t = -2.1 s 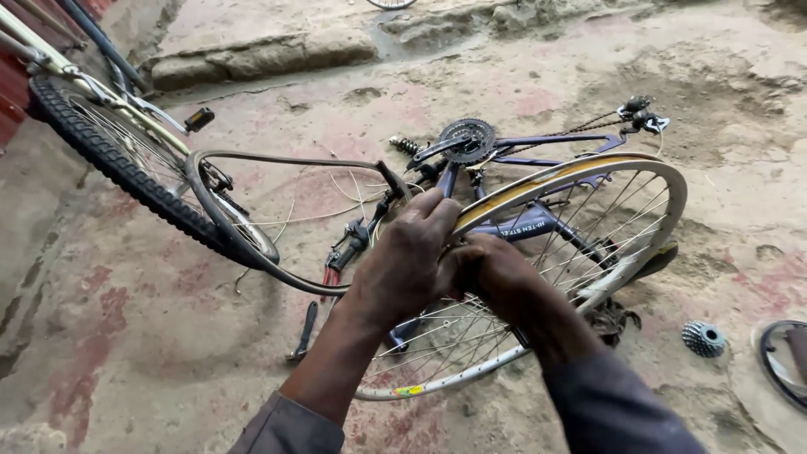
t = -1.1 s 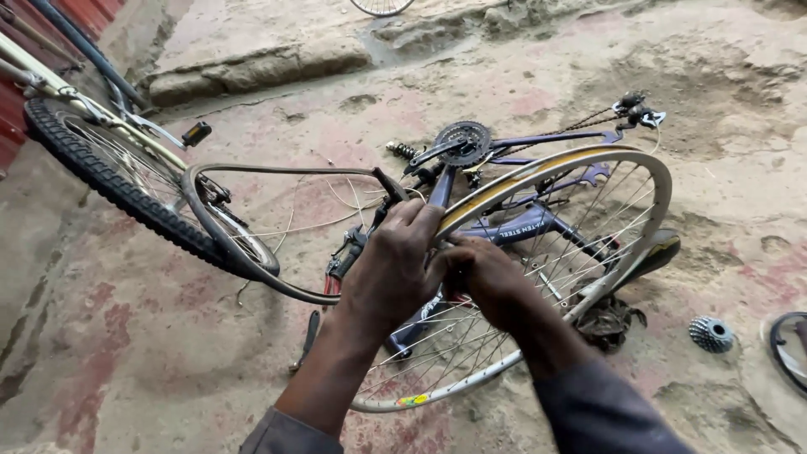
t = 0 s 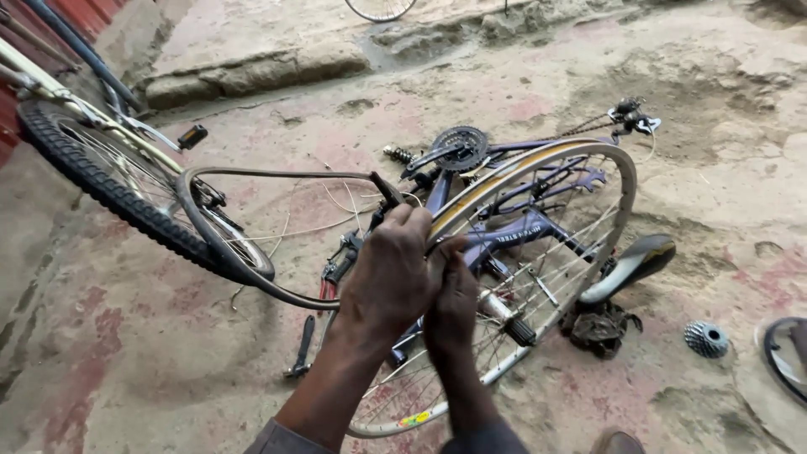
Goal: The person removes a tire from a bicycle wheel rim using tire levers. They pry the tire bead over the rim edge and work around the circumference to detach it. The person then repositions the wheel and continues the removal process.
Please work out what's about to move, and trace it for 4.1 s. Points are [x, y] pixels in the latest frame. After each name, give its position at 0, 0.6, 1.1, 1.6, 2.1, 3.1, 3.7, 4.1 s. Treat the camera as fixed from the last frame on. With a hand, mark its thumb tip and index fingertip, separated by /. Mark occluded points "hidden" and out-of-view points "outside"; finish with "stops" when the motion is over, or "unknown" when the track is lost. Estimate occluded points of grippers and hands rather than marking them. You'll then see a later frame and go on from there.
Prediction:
silver spoked bicycle wheel with yellow rim tape: [485, 288] [484, 293] [507, 280] [508, 280] [498, 279] [501, 277] [493, 281] [502, 276]
left hand: [468, 239]/[431, 245] [469, 264]/[449, 220] [472, 275]/[454, 217] [471, 272]/[446, 225] [468, 243]/[436, 241] [461, 254]/[442, 230] [475, 253]/[437, 243] [469, 261]/[455, 216]
right hand: [452, 267]/[425, 266] [449, 237]/[448, 278] [446, 240]/[456, 271] [437, 240]/[455, 271] [466, 244]/[428, 267] [446, 242]/[433, 259] [469, 256]/[435, 256] [451, 238]/[445, 264]

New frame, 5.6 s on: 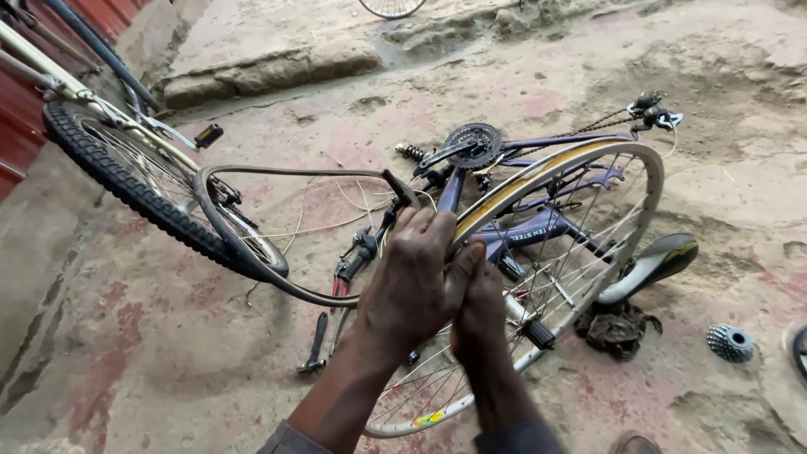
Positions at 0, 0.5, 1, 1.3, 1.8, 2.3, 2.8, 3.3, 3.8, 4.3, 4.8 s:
silver spoked bicycle wheel with yellow rim tape: [504, 288] [513, 283] [508, 289] [499, 288] [513, 289] [509, 288] [521, 285] [514, 285] [527, 280] [530, 282] [523, 286]
left hand: [489, 249]/[456, 246] [490, 251]/[452, 237] [477, 245]/[457, 238] [471, 248]/[460, 237] [493, 260]/[457, 243] [482, 269]/[468, 224] [497, 250]/[456, 247] [489, 250]/[465, 227] [494, 272]/[473, 235] [505, 251]/[464, 242] [492, 263]/[468, 235]
right hand: [480, 253]/[437, 261] [476, 256]/[453, 267] [483, 238]/[453, 266] [478, 240]/[445, 265] [477, 257]/[453, 273] [463, 238]/[459, 264] [491, 253]/[455, 260] [465, 256]/[448, 262] [458, 237]/[461, 266] [487, 257]/[455, 258] [461, 256]/[451, 264]

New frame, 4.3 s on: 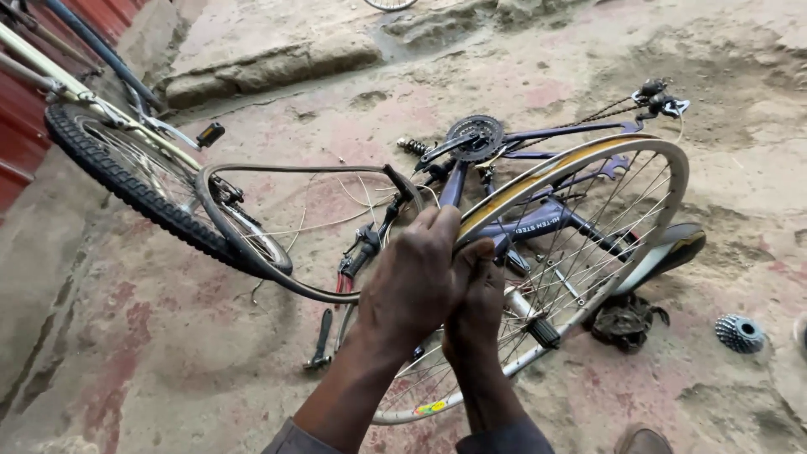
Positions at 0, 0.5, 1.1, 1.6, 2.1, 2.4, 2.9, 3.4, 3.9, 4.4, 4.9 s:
silver spoked bicycle wheel with yellow rim tape: [520, 279] [514, 283] [517, 277] [537, 271] [532, 264] [522, 265] [496, 268] [494, 281] [485, 291] [495, 285] [492, 279]
left hand: [494, 249]/[454, 240] [482, 261]/[458, 234] [482, 266]/[463, 225] [489, 253]/[441, 249] [461, 234]/[460, 226] [450, 231]/[447, 229] [441, 216]/[423, 241] [434, 228]/[430, 253] [448, 263]/[436, 211] [442, 239]/[440, 231] [427, 224]/[423, 246]
right hand: [479, 255]/[447, 256] [454, 254]/[444, 262] [453, 237]/[453, 263] [474, 251]/[470, 237] [456, 237]/[432, 264] [440, 229]/[425, 267] [424, 258]/[437, 234] [454, 241]/[439, 243] [433, 265]/[417, 268] [458, 246]/[453, 247] [454, 240]/[446, 235]

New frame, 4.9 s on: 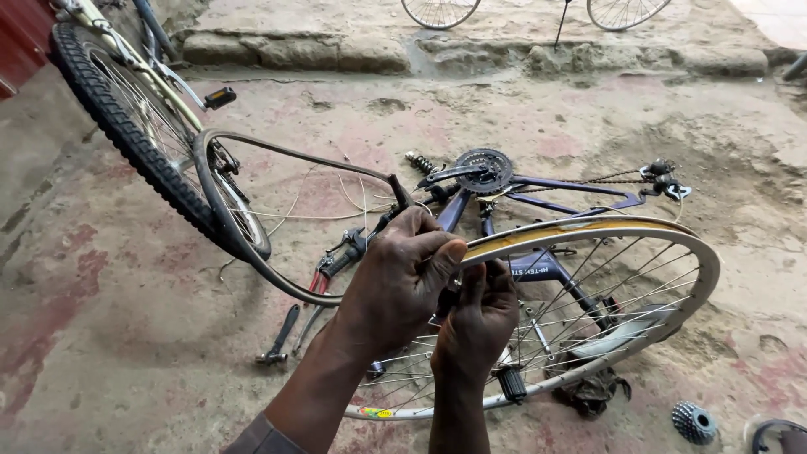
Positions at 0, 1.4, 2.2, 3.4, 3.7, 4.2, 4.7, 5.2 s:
silver spoked bicycle wheel with yellow rim tape: [520, 318] [512, 312] [508, 314] [509, 326] [505, 325] [507, 328] [513, 324] [544, 322]
small round metal spoke wrench: [455, 282] [448, 268] [468, 263] [479, 269] [454, 265] [456, 263] [453, 264] [465, 281]
left hand: [463, 246]/[450, 267] [456, 246]/[457, 243] [446, 235]/[444, 262] [448, 229]/[447, 245] [450, 229]/[452, 250] [452, 228]/[445, 254] [460, 229]/[459, 247] [488, 252]/[486, 247]
right hand: [477, 266]/[468, 259] [437, 277]/[451, 247] [474, 275]/[460, 253] [447, 281]/[485, 249] [431, 280]/[460, 248] [435, 280]/[462, 247] [429, 280]/[460, 249] [476, 262]/[445, 264]

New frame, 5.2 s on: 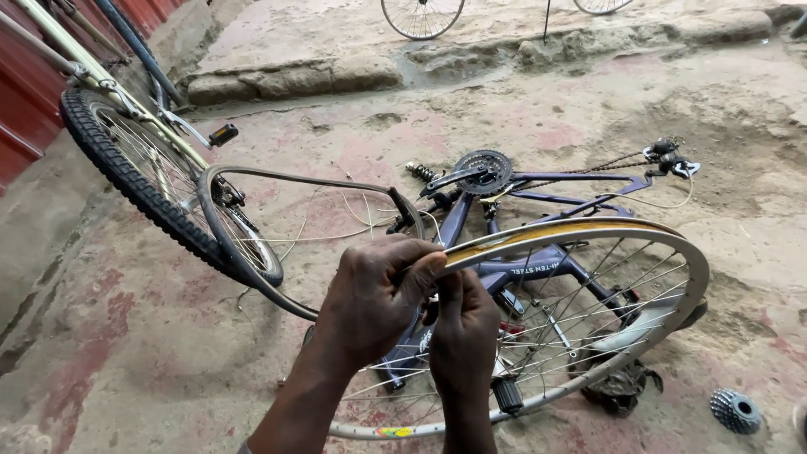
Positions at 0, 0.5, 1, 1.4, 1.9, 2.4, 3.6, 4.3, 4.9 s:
silver spoked bicycle wheel with yellow rim tape: [507, 328] [497, 327] [493, 326] [491, 325] [483, 331] [472, 333] [480, 326] stops
small round metal spoke wrench: [438, 291] [436, 293] hidden hidden hidden [435, 320] [439, 320] [443, 319] [446, 319]
left hand: [443, 262]/[446, 257] [449, 259]/[437, 252] [447, 269]/[415, 281] [455, 269]/[425, 268] [434, 273]/[425, 259] [437, 260]/[409, 257] [454, 259]/[418, 268] [447, 292]/[448, 242] [465, 264]/[422, 266]
right hand: [445, 271]/[418, 275] [452, 273]/[426, 310] [426, 299]/[441, 277] [445, 281]/[419, 292] [432, 266]/[409, 294] [416, 288]/[422, 279] [420, 290]/[428, 278] [440, 269]/[430, 301] [427, 290]/[430, 292]

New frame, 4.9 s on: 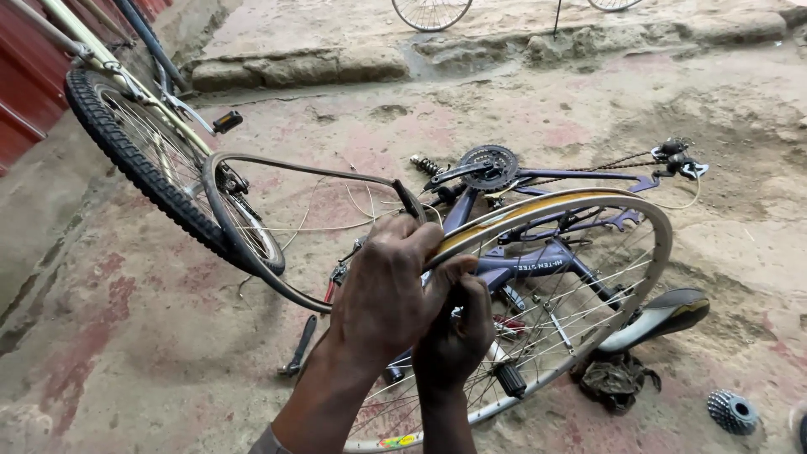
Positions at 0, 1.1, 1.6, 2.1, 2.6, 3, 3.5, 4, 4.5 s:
left hand: [481, 258]/[436, 258] [491, 273]/[444, 270] [452, 269]/[433, 260] [484, 257]/[435, 268] [463, 276]/[441, 259] [454, 269]/[443, 254] [455, 270]/[440, 258] [487, 262]/[448, 261] [453, 270]/[453, 253]
right hand: [438, 282]/[441, 285] [453, 293]/[437, 289] [459, 272]/[429, 284] [438, 283]/[448, 271] [464, 269]/[436, 290] [459, 260]/[430, 293] [459, 270]/[429, 287] [449, 283]/[441, 288] [459, 265]/[448, 318]

